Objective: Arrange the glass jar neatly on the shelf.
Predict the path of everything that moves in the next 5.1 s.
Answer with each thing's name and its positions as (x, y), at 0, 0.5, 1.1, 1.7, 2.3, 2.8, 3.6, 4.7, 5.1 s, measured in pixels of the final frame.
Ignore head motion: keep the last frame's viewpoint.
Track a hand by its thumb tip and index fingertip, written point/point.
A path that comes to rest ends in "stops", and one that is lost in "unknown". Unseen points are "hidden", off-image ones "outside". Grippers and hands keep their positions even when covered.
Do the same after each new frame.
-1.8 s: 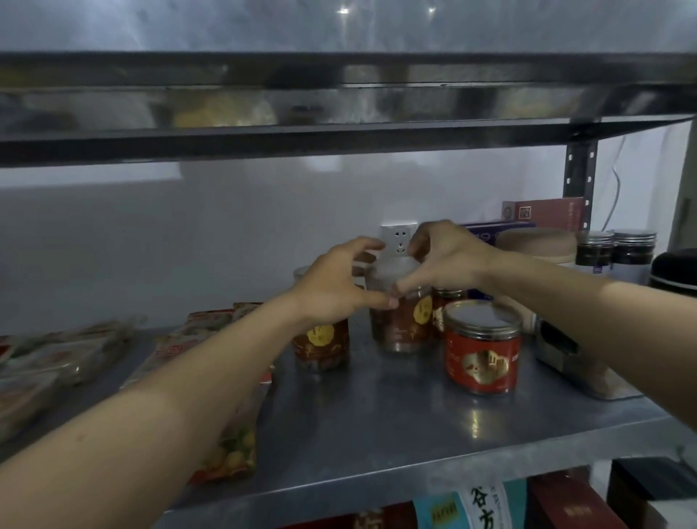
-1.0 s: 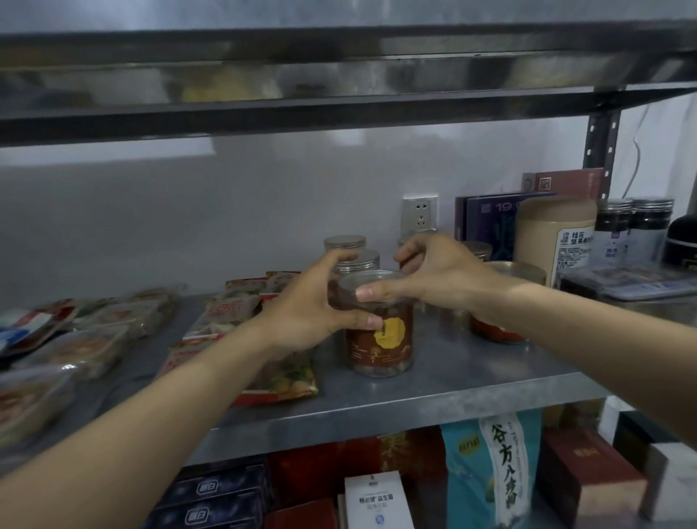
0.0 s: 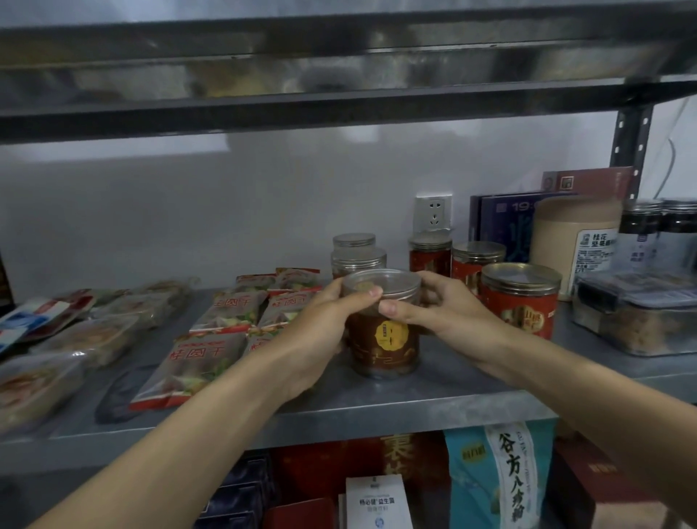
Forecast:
left hand: (386, 287)/(384, 275) (389, 289)/(386, 277) (338, 235)/(342, 248) (333, 218)/(337, 241) (333, 202)/(336, 233) (339, 204)/(348, 236) (338, 223)/(341, 229) (527, 274)/(499, 232) (531, 319)/(509, 273)
right hand: (382, 311)/(382, 280) (386, 309)/(390, 278) (367, 241)/(371, 241) (379, 233)/(386, 239) (363, 221)/(374, 230) (360, 223)/(372, 238) (389, 237)/(395, 226) (530, 238)/(531, 219) (540, 273)/(526, 264)

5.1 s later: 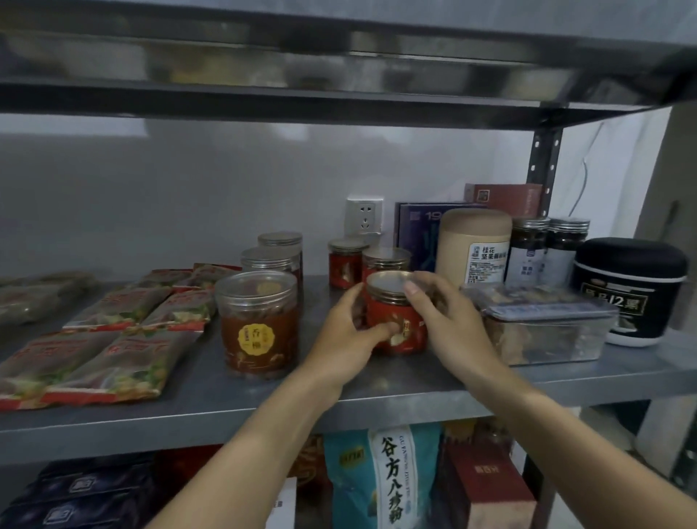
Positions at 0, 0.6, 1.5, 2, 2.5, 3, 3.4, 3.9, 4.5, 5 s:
red-labelled jar with gold lid: (396, 313) (395, 317) (396, 318) (396, 318) (396, 318) (396, 318) (396, 318) (396, 318) (386, 321) (386, 322)
red-labelled jar with gold lid: (386, 265) (386, 265) (384, 267) (364, 275) (361, 280) (364, 280) (367, 272) stops
left hand: (399, 327)/(383, 281) (395, 329)/(375, 289) (350, 240)/(342, 236) (348, 243)/(350, 232) (343, 250)/(348, 241) (344, 253)/(353, 252) (353, 234)/(356, 224) (380, 275)/(372, 245) (382, 284)/(364, 265) (362, 235)/(354, 236)
right hand: (407, 283)/(404, 273) (411, 288)/(401, 277) (380, 243)/(391, 232) (347, 250)/(362, 249) (352, 259)/(349, 252) (359, 260)/(353, 256) (377, 238)/(380, 227) (393, 263)/(406, 269) (396, 274)/(391, 275) (384, 250)/(385, 232)

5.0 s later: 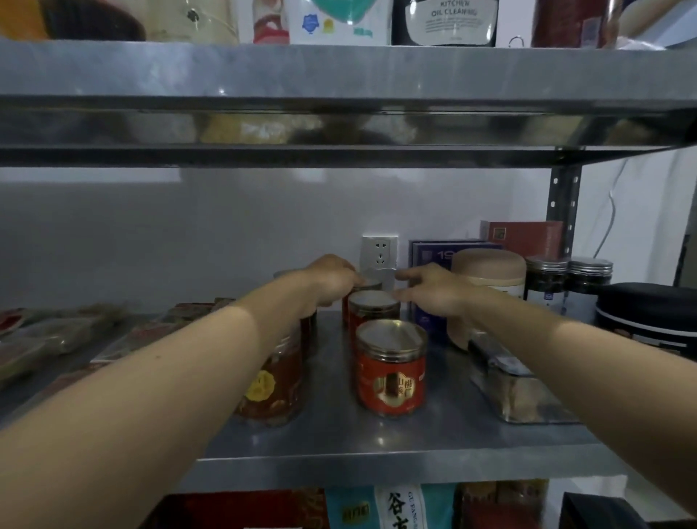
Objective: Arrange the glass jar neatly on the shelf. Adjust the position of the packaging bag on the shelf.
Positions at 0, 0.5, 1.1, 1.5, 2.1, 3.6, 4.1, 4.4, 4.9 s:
clear jar with brown and yellow label: (272, 382) (272, 382) (272, 382) (272, 382) (272, 382) (271, 366) (271, 367) (280, 356) (280, 356)
left hand: (366, 279)/(361, 278) (362, 302)/(360, 307) (381, 322)/(386, 310) (378, 327)/(380, 320) (367, 304)/(347, 278) (253, 396)/(238, 337) (247, 396)/(232, 331) (141, 361)/(157, 327) (77, 396)/(106, 367)
right hand: (390, 293)/(392, 273) (371, 311)/(376, 310) (396, 322)/(397, 329) (395, 325)/(392, 333) (370, 290)/(381, 254) (269, 381)/(289, 332) (267, 379)/(302, 328) (127, 401)/(146, 348) (107, 412)/(136, 368)

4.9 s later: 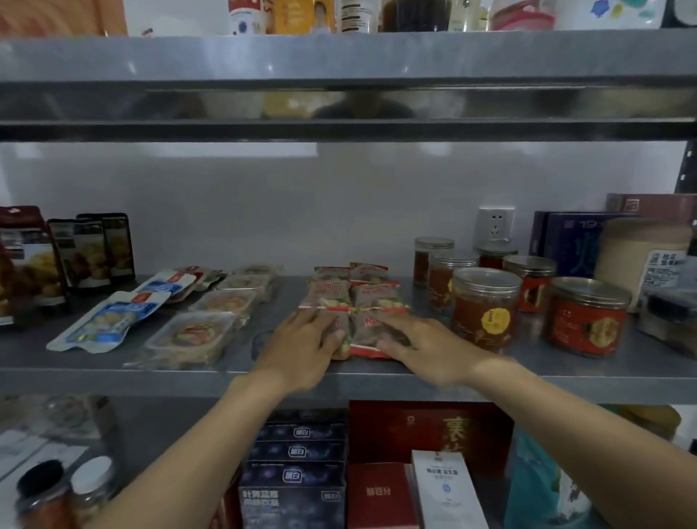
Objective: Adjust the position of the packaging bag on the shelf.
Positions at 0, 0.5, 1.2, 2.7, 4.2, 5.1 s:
left hand: (341, 328)/(337, 309) (343, 298)/(338, 283) (347, 302)/(347, 302) (185, 312)/(202, 312) (89, 305)/(107, 289) (86, 304)/(103, 283)
right hand: (375, 339)/(370, 310) (357, 292)/(368, 276) (341, 302)/(354, 300) (180, 311)/(210, 311) (127, 309)/(129, 305) (117, 305)/(112, 302)

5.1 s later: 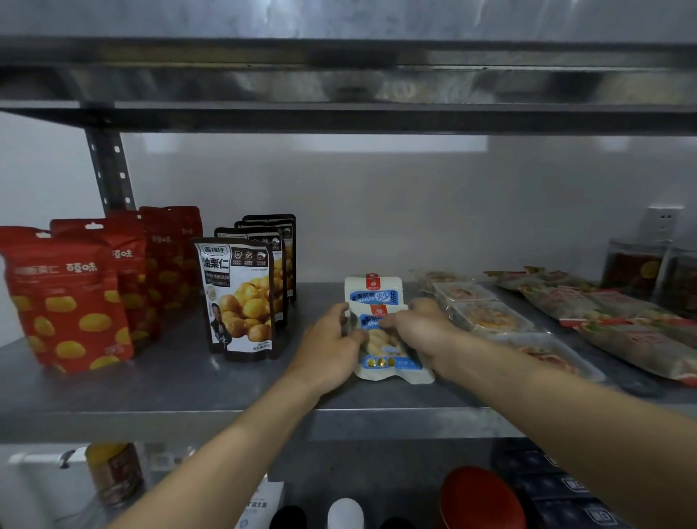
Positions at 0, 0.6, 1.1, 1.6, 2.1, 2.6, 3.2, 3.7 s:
black and white chestnut pouch: (239, 299) (239, 299) (243, 299) (255, 297) (231, 301) (223, 302) stops
red chestnut pouch: (71, 303) (71, 303) (71, 303) (71, 303) (71, 303) (84, 297) (93, 298) (91, 299)
left hand: (364, 323)/(362, 297) (312, 337)/(307, 308) (206, 343)/(188, 310) (218, 357)/(225, 324) (112, 322)/(102, 295) (28, 340)/(23, 311) (36, 347)/(41, 312) (36, 346)/(39, 309)
right hand: (379, 323)/(382, 319) (364, 315)/(372, 310) (272, 335)/(305, 301) (280, 333)/(278, 332) (234, 306)/(231, 303) (59, 341)/(113, 307) (57, 362)/(94, 319) (50, 367)/(98, 318)

